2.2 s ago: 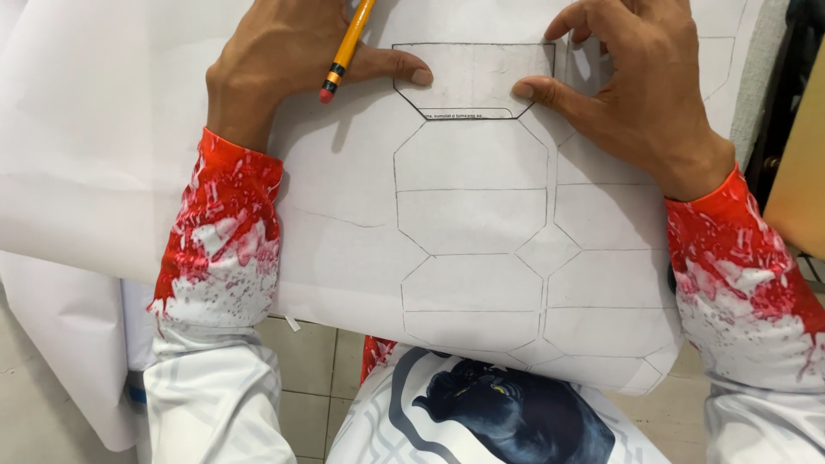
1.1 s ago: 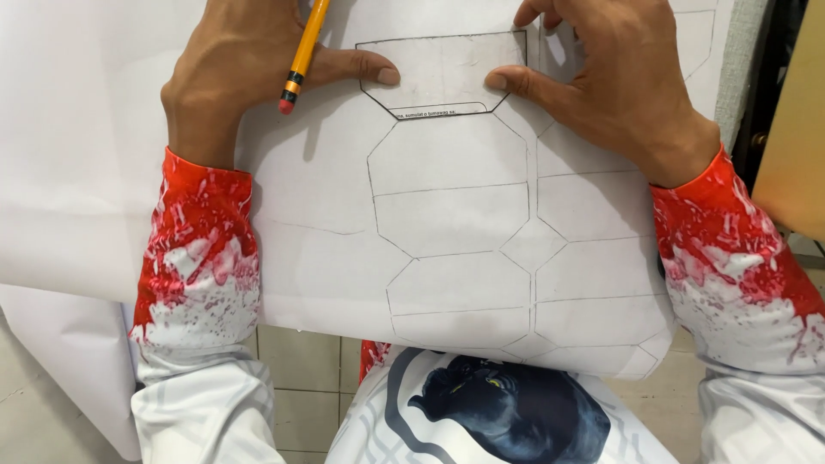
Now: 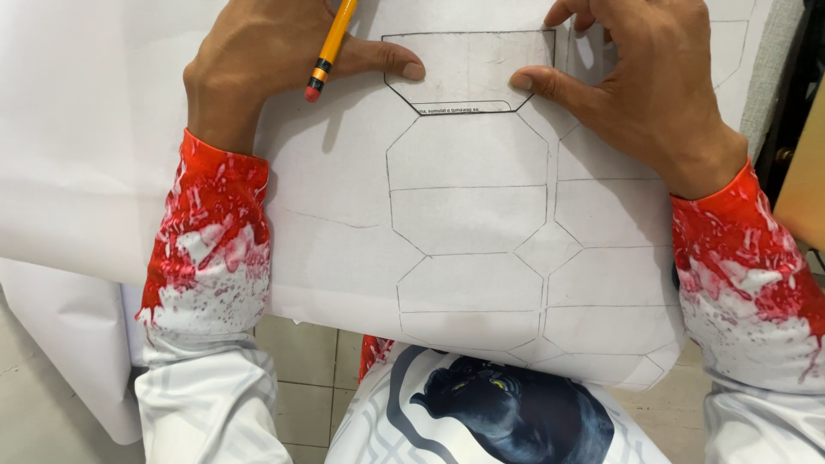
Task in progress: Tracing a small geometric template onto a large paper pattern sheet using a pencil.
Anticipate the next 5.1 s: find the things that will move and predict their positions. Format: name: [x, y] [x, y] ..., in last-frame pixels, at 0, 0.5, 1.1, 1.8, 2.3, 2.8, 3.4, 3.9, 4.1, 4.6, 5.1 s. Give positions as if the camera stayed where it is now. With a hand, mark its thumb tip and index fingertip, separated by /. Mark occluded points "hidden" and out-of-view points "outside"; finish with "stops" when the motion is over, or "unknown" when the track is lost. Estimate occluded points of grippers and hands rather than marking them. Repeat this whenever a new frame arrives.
yellow pencil with red eraser: [335, 36] [337, 31] [359, 35] [451, 68] [451, 68] [477, 85] [512, 105] [554, 95] [554, 95] outside outside
small half-octagon template with black outline: [469, 72] [469, 68] [459, 61] [463, 43] [464, 48] [458, 54] [448, 54] stops
left hand: [425, 68]/[312, 12] [420, 68]/outside [422, 62]/outside [447, 54]/[447, 46] [451, 85]/[448, 64] [446, 81]/[444, 82] [442, 60]/[447, 67] [527, 147]/[501, 82] [559, 183]/[508, 75] [562, 196]/[498, 74] [553, 206]/[488, 81]
right hand: [503, 74]/[560, 28] [503, 73]/[552, 7] [505, 61]/[462, 83] [520, 39]/[449, 66] [504, 49]/[445, 75] [510, 61]/[485, 23] [562, 115]/[517, 83] [595, 99]/[507, 75] [607, 95]/[511, 77] outside/[763, 29] outside

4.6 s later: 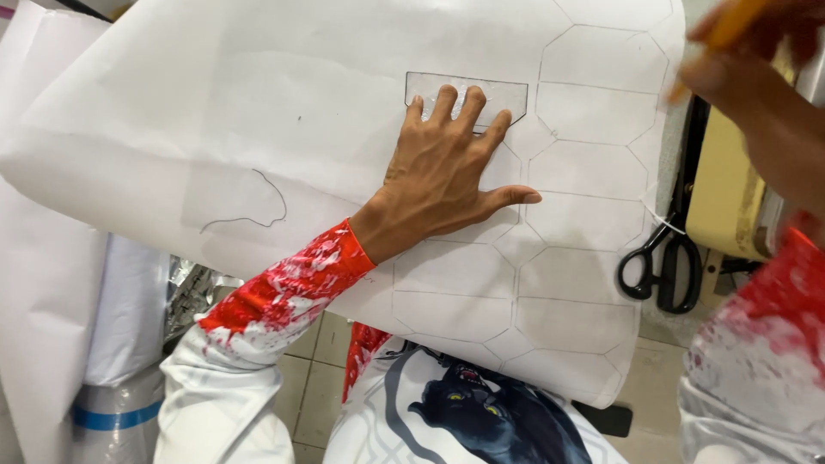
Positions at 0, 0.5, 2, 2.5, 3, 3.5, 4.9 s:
yellow pencil with red eraser: [735, 23] [506, 29] [630, 55] [629, 51] [524, 37] [503, 38] [601, 120]
left hand: [541, 200]/[501, 116] [534, 208]/[493, 121] [529, 211]/[502, 116] [530, 210]/[499, 116] [528, 217]/[494, 120] [527, 217]/[487, 130] [526, 213]/[502, 115]
right hand: [680, 81]/[658, 102] [444, 51]/[449, 41] [563, 69]/[561, 72] [561, 66]/[560, 68] [460, 55]/[460, 53] [449, 55]/[444, 54] [560, 97]/[560, 104]

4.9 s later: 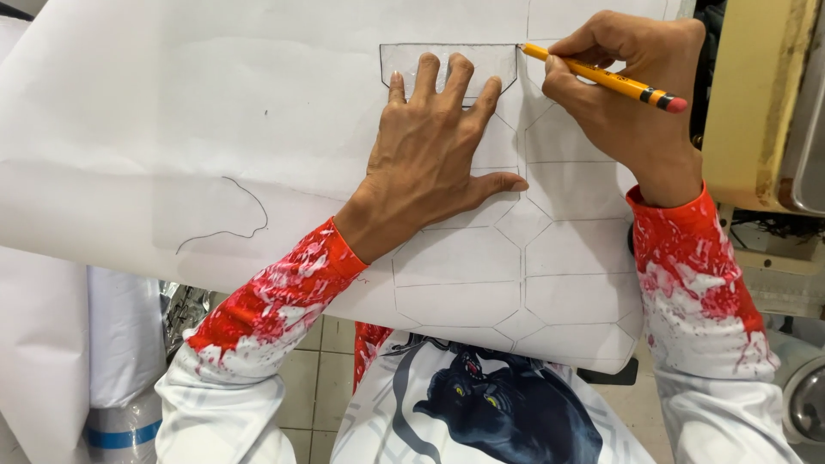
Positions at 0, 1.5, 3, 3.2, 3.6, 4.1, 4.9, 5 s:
yellow pencil with red eraser: [602, 76] [618, 92] [602, 71] [599, 65] [594, 63] [592, 61] [566, 55] [557, 48]
left hand: [526, 187]/[491, 81] [483, 123]/[484, 85] [444, 82]/[454, 101] [455, 84]/[467, 97] [458, 88]/[481, 90] [453, 88]/[477, 91] stops
right hand: [556, 54]/[556, 62] [559, 59]/[559, 52] [535, 75]/[542, 83] [535, 69]/[541, 79] [537, 63]/[542, 73] [536, 61]/[537, 74] [577, 33]/[589, 47] [577, 27]/[590, 43]

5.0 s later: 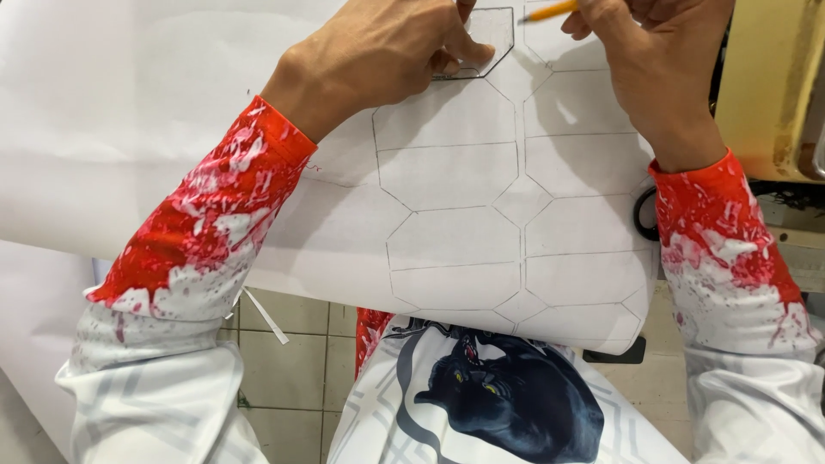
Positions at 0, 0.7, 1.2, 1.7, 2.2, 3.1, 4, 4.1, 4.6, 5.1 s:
yellow pencil with red eraser: [557, 9] [516, 60] [500, 69] [458, 65] [347, 48] [324, 93] [339, 86] [342, 91] [340, 101] [341, 120]
left hand: [452, 57]/[466, 60] [417, 51]/[424, 55] [413, 65]/[424, 40] [402, 49]/[433, 26] [373, 19]/[360, 13] [364, 54]/[370, 35] [363, 48]/[372, 46] [364, 58]/[372, 54] [361, 65]/[371, 57] [365, 80]/[375, 68]
right hand: outside/[593, 1] [484, 44]/[481, 18] [488, 52]/[471, 30] [461, 51]/outside [442, 53]/[391, 63] [434, 57]/[390, 67] [434, 55]/[391, 70] [439, 53]/[391, 71] [439, 53]/[394, 73] [441, 57]/[388, 67]

